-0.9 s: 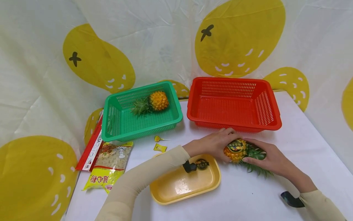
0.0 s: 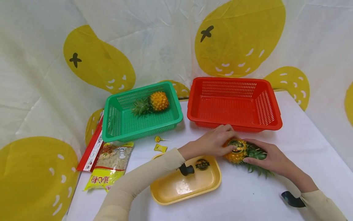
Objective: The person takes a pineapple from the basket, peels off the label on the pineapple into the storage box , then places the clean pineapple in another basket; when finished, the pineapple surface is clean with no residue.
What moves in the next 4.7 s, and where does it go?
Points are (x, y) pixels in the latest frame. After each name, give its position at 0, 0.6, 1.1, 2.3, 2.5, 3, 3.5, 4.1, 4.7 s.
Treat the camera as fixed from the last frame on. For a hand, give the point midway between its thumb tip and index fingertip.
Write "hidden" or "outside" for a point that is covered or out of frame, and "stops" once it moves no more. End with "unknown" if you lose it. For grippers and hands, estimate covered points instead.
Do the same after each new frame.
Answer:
round black and gold label: (237, 146) (228, 145) (206, 164) (198, 179) stops
left hand: (242, 145) (231, 143) (210, 161) (201, 173) (204, 169) (232, 150) (244, 150) (245, 153) (245, 153)
right hand: (248, 150) (247, 150) (247, 150) (247, 150) (247, 150) (247, 151) (248, 152) (253, 147) (278, 114)

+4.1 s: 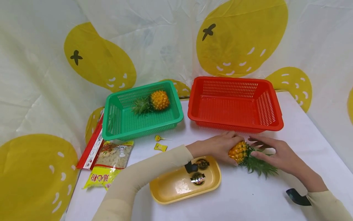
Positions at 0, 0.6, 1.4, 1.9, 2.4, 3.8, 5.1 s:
small pineapple with green crown: (247, 156) (247, 157) (247, 157) (248, 157) (246, 158) (181, 102) (150, 113)
left hand: (245, 153) (246, 154) (245, 155) (246, 155) (245, 156) (180, 103) (149, 113)
right hand: (254, 147) (279, 114) (272, 114) stops

